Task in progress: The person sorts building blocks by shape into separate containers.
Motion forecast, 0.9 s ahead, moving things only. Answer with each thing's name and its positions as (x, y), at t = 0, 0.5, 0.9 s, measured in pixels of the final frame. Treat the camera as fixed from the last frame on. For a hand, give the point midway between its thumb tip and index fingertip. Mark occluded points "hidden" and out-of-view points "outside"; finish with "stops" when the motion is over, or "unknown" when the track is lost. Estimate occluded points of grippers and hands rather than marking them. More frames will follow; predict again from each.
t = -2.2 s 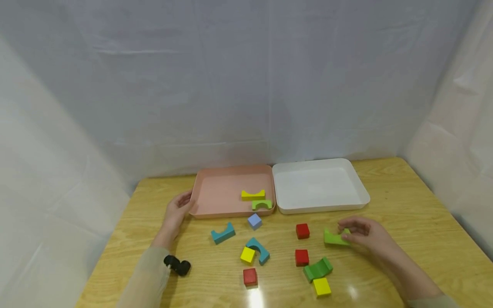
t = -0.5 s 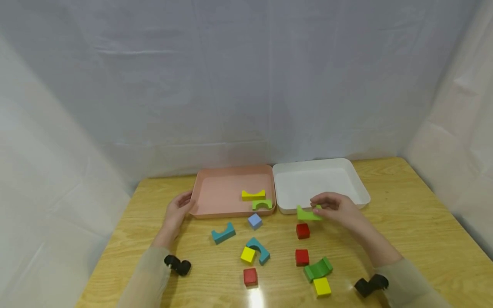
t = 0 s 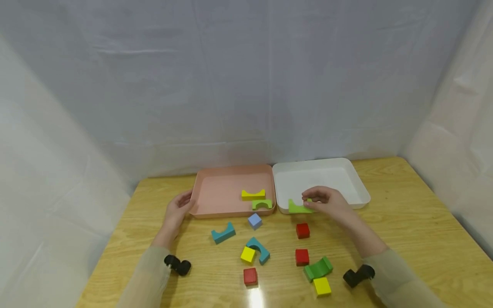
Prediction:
light green arch block: (300, 208) (289, 202) (278, 202)
right hand: (295, 198) (284, 191) (274, 190)

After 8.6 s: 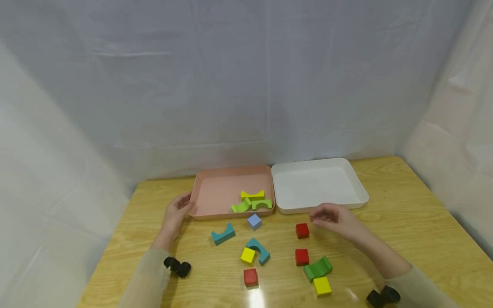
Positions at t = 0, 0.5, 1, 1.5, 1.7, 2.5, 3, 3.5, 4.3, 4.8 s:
right hand: (302, 216) (307, 224) (309, 232) (311, 242) (312, 244) (316, 257) (316, 259) (316, 260) (316, 256) (316, 255)

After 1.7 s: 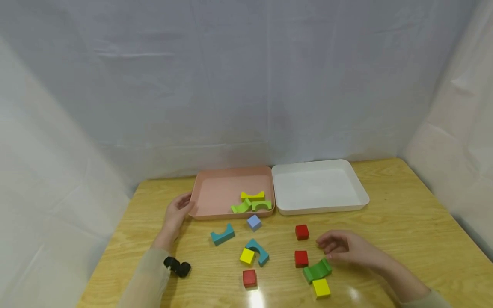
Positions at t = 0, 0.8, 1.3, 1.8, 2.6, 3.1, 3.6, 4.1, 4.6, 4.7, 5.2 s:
dark green arch block: (317, 270) (317, 270) (317, 270) (317, 270) (317, 267) (317, 266) (317, 265) (317, 262) (317, 255) (317, 253) (312, 246)
right hand: (312, 246) (315, 259) (316, 261) (315, 262) (315, 258) (316, 256) (316, 255) (316, 252) (315, 244) (315, 242) (310, 235)

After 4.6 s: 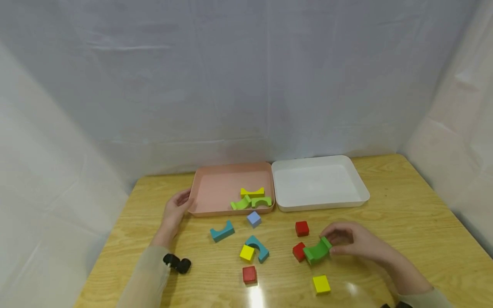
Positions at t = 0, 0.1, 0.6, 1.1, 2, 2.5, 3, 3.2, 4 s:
dark green arch block: (317, 252) (317, 250) (312, 243) (306, 237) (297, 227) (291, 222) (282, 215) (278, 212) (268, 196)
right hand: (315, 241) (315, 239) (310, 232) (304, 228) (296, 218) (291, 213) (282, 208) (278, 204) (269, 189)

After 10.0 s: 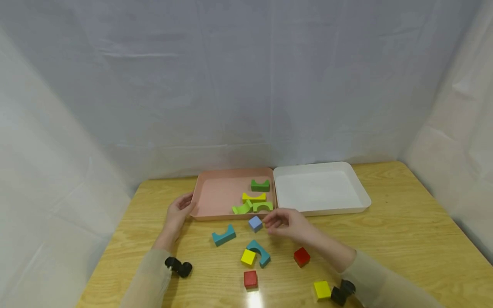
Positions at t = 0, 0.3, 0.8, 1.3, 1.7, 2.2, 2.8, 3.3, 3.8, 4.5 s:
teal arch block: (260, 252) (260, 252) (260, 252) (260, 252) (260, 252) (260, 251) (259, 250) (259, 248) (258, 244) (257, 236)
right hand: (259, 224) (258, 231) (256, 242) (255, 246) (255, 250) (254, 250) (252, 253) (253, 252) (255, 247) (255, 237)

